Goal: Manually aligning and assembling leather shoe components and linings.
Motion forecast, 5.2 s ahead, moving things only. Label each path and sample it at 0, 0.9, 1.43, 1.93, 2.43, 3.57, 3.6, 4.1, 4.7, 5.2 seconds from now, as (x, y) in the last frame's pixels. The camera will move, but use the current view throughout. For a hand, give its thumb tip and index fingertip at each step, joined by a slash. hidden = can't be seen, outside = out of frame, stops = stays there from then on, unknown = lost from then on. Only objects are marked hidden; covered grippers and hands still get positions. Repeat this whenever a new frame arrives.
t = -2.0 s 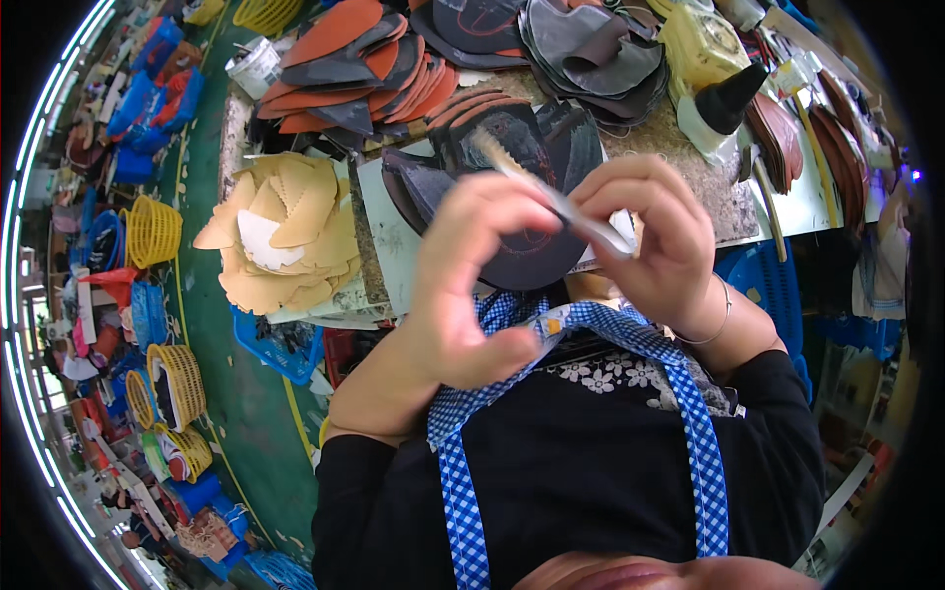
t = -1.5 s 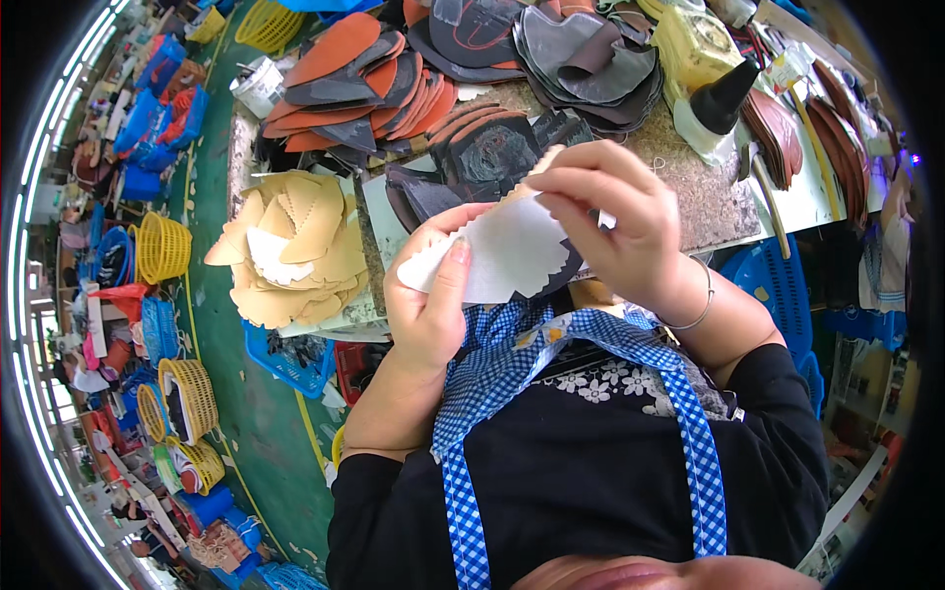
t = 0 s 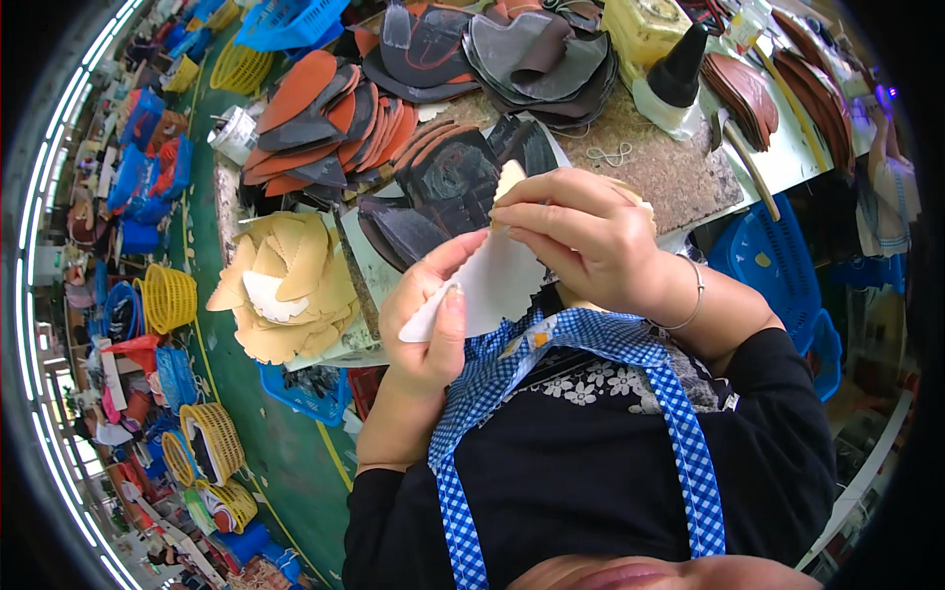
white serrated toe reinforcement: (484, 283) (347, 286) (511, 248) (494, 262) (521, 250) (476, 281) stops
tan backing paper: (511, 180) (621, 231) hidden hidden hidden hidden hidden hidden hidden hidden
dark brown fabric lining: (539, 55) (539, 55) (539, 55) (539, 55) (524, 52) (280, 273) (285, 274) (339, 239) (382, 196) (401, 192)
left hand: (451, 286)/(465, 252) (311, 419)/(350, 275) (446, 286)/(293, 206) (468, 262)/(412, 237) (509, 268)/(496, 254) (393, 233)/(391, 206) (396, 234)/(394, 207) (436, 235)/(434, 229) (440, 196)/(427, 227) (390, 173)/(398, 178)
right hand: (522, 235)/(515, 217) (649, 273)/(661, 249) (542, 257)/(548, 216) (533, 244)/(567, 218) (541, 84)/(553, 80) (417, 209)/(376, 199) (421, 210)/(380, 201) (454, 213)/(442, 200) (435, 191)/(432, 157) (455, 139)/(455, 132)

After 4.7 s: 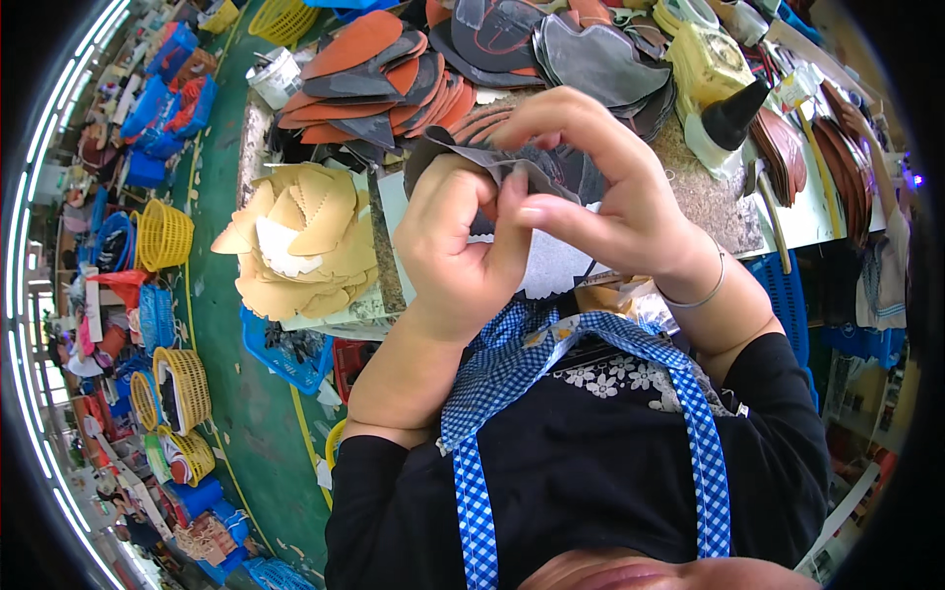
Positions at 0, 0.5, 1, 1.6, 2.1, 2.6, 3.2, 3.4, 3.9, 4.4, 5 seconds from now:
dark brown fabric lining: (487, 159) (492, 173) (459, 180) (469, 213) (606, 156) (561, 204) (530, 214) (547, 246) (540, 266) (510, 211) (538, 197)
clear plastic backing film: hidden (520, 149) (485, 166) (653, 258) (674, 312) hidden hidden hidden hidden hidden hidden
left hand: (517, 178)/(497, 206) (467, 143)/(471, 150) (387, 127)/(393, 143) (306, 148)/(351, 130) (631, 251)/(623, 235) (470, 178)/(482, 168) (399, 201)/(393, 180) (423, 232)/(410, 204) (450, 272)/(434, 265) (441, 213)/(424, 212) (530, 258)/(519, 217)
right hand: (519, 171)/(522, 137) (541, 126)/(543, 120) (498, 122)/(497, 116) (709, 246)/(701, 247) (689, 206)/(651, 198) (600, 172)/(557, 174) (627, 170)/(586, 158) (625, 219)/(597, 143) (596, 273)/(578, 210) (562, 221)/(537, 160) (630, 127)/(635, 89)

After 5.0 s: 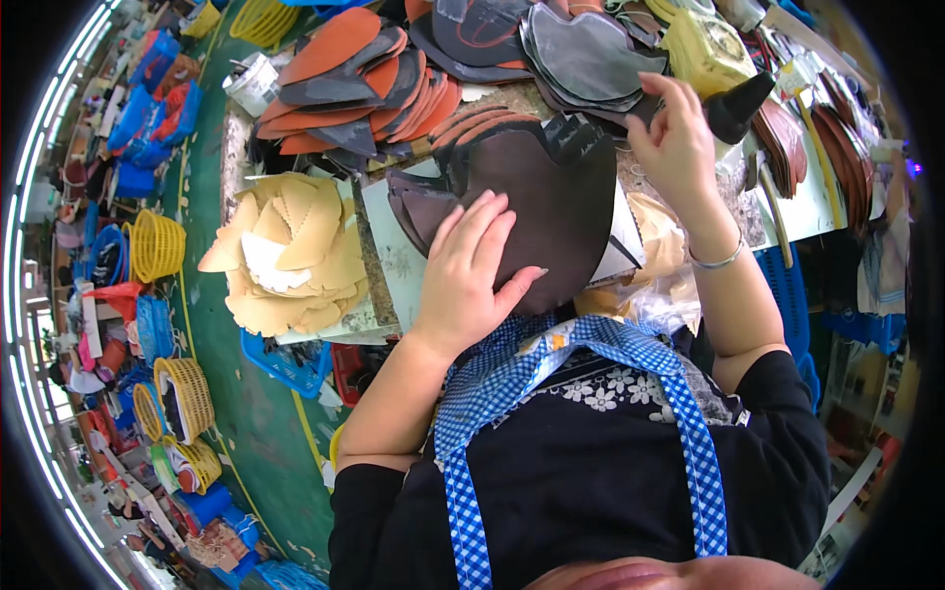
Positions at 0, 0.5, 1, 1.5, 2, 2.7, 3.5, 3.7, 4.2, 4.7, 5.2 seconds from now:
dark brown fabric lining: (532, 209) (522, 226) (494, 236) (494, 236) (494, 236) (494, 236) hidden hidden hidden hidden hidden
orange leather shoe upper with dark back: hidden (326, 43) (340, 41) (340, 32) (395, 37) (353, 97) (530, 195) stops
orange leather shoe upper with dark back: hidden hidden hidden hidden outside (605, 61) (607, 92) stops
white serrated toe reinforcement: hidden hidden hidden hidden hidden hidden (338, 203) (423, 187) (465, 88) (489, 176) (469, 169)
tan backing paper: hidden hidden hidden hidden hidden hidden (339, 203) (425, 185) (466, 87) (489, 175) (469, 168)
left hand: (525, 265)/(512, 223) (495, 266)/(461, 210) (344, 57)/(311, 53) (342, 55)/(334, 51) (296, 75)/(280, 63) (385, 140)/(366, 107) (343, 207)/(352, 194) (388, 197)/(425, 183) (463, 187)/(469, 153) (516, 231)/(522, 209) (510, 217)/(503, 216)
right hand: (628, 123)/(633, 83) (508, 187)/(482, 104) (510, 343)/(450, 266) (471, 185)/(456, 144) (457, 47)/(467, 43) (499, 62)/(480, 59) (497, 325)/(461, 287) (475, 240)/(434, 220) (495, 166)/(479, 149) (538, 214)/(526, 200) (530, 208)/(527, 196)

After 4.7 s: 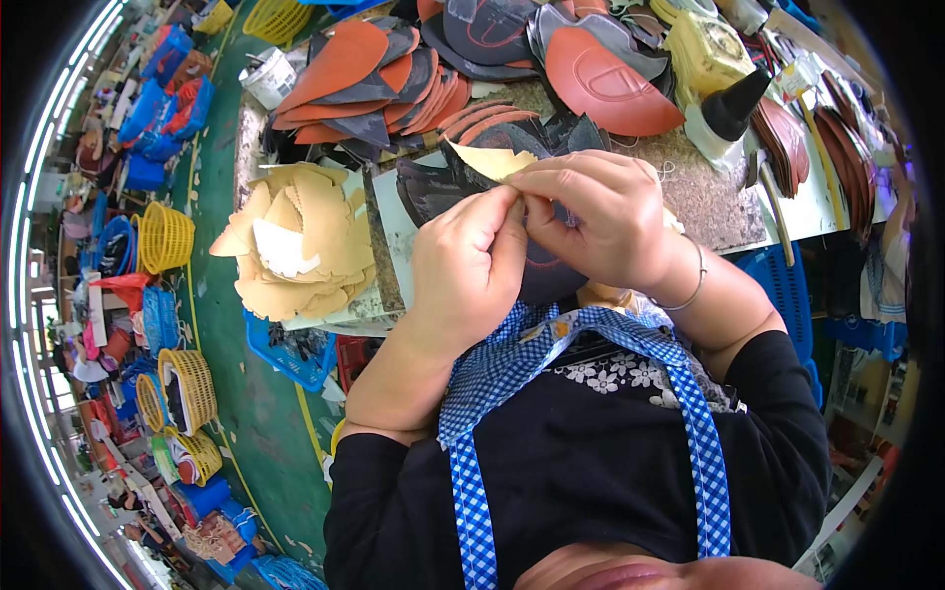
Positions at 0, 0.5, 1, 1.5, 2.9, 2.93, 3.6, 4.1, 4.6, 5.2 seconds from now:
orange leather shoe upper with dark back: (605, 84) (605, 84) (605, 84) (605, 84) (581, 27) (584, 12) (366, 70) stops
white serrated toe reinforcement: (493, 161) (475, 154) (496, 327) (585, 239) (535, 257) stops
tan backing paper: (493, 161) (475, 153) (619, 278) hidden hidden hidden hidden hidden hidden hidden
dark brown fabric lining: (592, 38) (592, 38) (592, 38) (592, 38) (592, 38) (592, 38) (519, 118) (512, 163) (398, 177) (426, 179)
left hand: (518, 213)/(524, 194) (513, 201)/(506, 200) (383, 300)/(396, 317) (528, 267)/(473, 196) (544, 32)/(553, 28) (536, 7)/(541, 2) (519, 146)/(473, 75) (495, 185)/(478, 164) (489, 190)/(501, 161) (513, 193)/(502, 184)
right hand: (539, 197)/(527, 183) (532, 191)/(528, 179) (609, 243)/(600, 229) (607, 218)/(594, 193) (639, 42)/(637, 9) (641, 13)/outside (558, 93)/(551, 89) (526, 108)/(511, 91) (524, 177)/(487, 151) (530, 167)/(521, 149)

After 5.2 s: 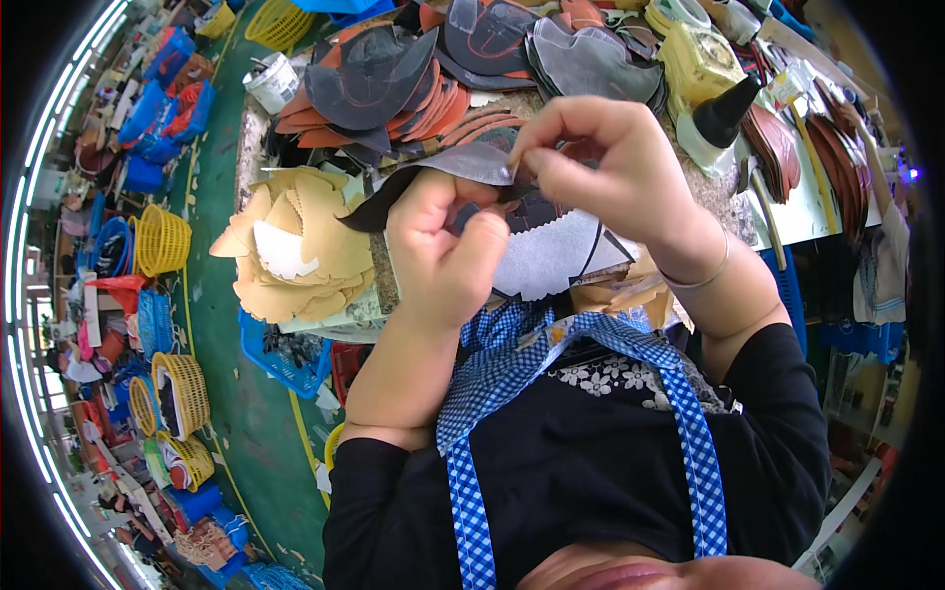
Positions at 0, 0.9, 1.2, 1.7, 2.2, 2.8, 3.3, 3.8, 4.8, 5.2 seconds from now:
dark brown fabric lining: (436, 174) (497, 139) (523, 129) (462, 181) (405, 195) (594, 197) (515, 209) (535, 280) (528, 201) (496, 221)
clear plastic backing film: hidden (516, 120) (511, 117) (587, 137) (658, 275) hidden hidden hidden hidden hidden
left hand: (516, 192)/(505, 184) (481, 132)/(472, 151) (419, 113)/(435, 109) (362, 157)/(380, 159) (323, 105)/(374, 94) (530, 311)/(516, 236) (422, 206)/(420, 189) (475, 279)/(452, 264) (542, 291)/(530, 204) (371, 144)/(369, 110)
right hand: (533, 168)/(525, 152) (542, 123)/(545, 116) (460, 174)/(459, 161) (663, 119)/(655, 123) (705, 273)/(703, 274) (668, 141)/(598, 135) (648, 152)/(584, 136) (601, 280)/(578, 221) (593, 137)/(597, 85) (516, 308)/(482, 185)

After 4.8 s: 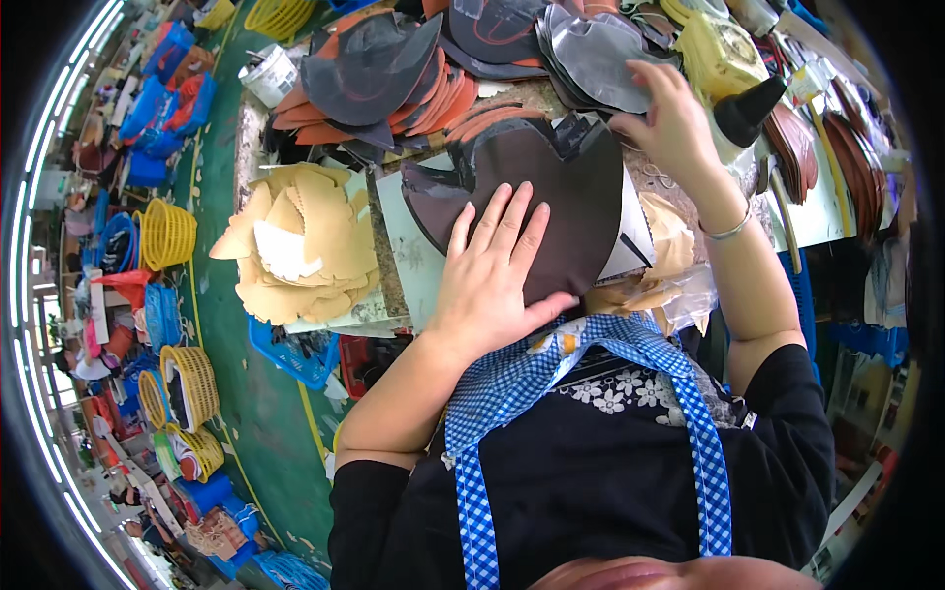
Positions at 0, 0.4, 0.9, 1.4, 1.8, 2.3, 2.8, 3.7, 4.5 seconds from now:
orange leather shoe upper with dark back: (369, 72) (369, 72) (512, 194) (507, 225) (549, 282) stops
dark brown fabric lining: (539, 199) (504, 220) hidden hidden hidden hidden hidden hidden hidden
tan-backed serrated toe reinforcement: hidden hidden hidden (312, 211) (310, 202) (328, 143) (414, 105) (494, 188) (563, 219)
cream serrated toe reinforcement: hidden hidden hidden hidden hidden hidden (303, 210) (335, 222) (335, 222)
left hand: (552, 296)/(541, 206) (371, 143)/(367, 106) (551, 284)/(554, 255) (331, 230)/(304, 226) (296, 221)/(297, 226) (359, 211)/(318, 175) (318, 211)/(281, 183) (481, 178)/(477, 164) (482, 218)/(494, 242)
right hand: (608, 133)/(612, 78) (525, 316)/(490, 186) (689, 162)/(666, 111) (553, 279)/(540, 245) (534, 238)/(522, 198) (398, 205)/(350, 166) (441, 57)/(426, 67) (521, 172)/(509, 150) (591, 145)/(566, 150)

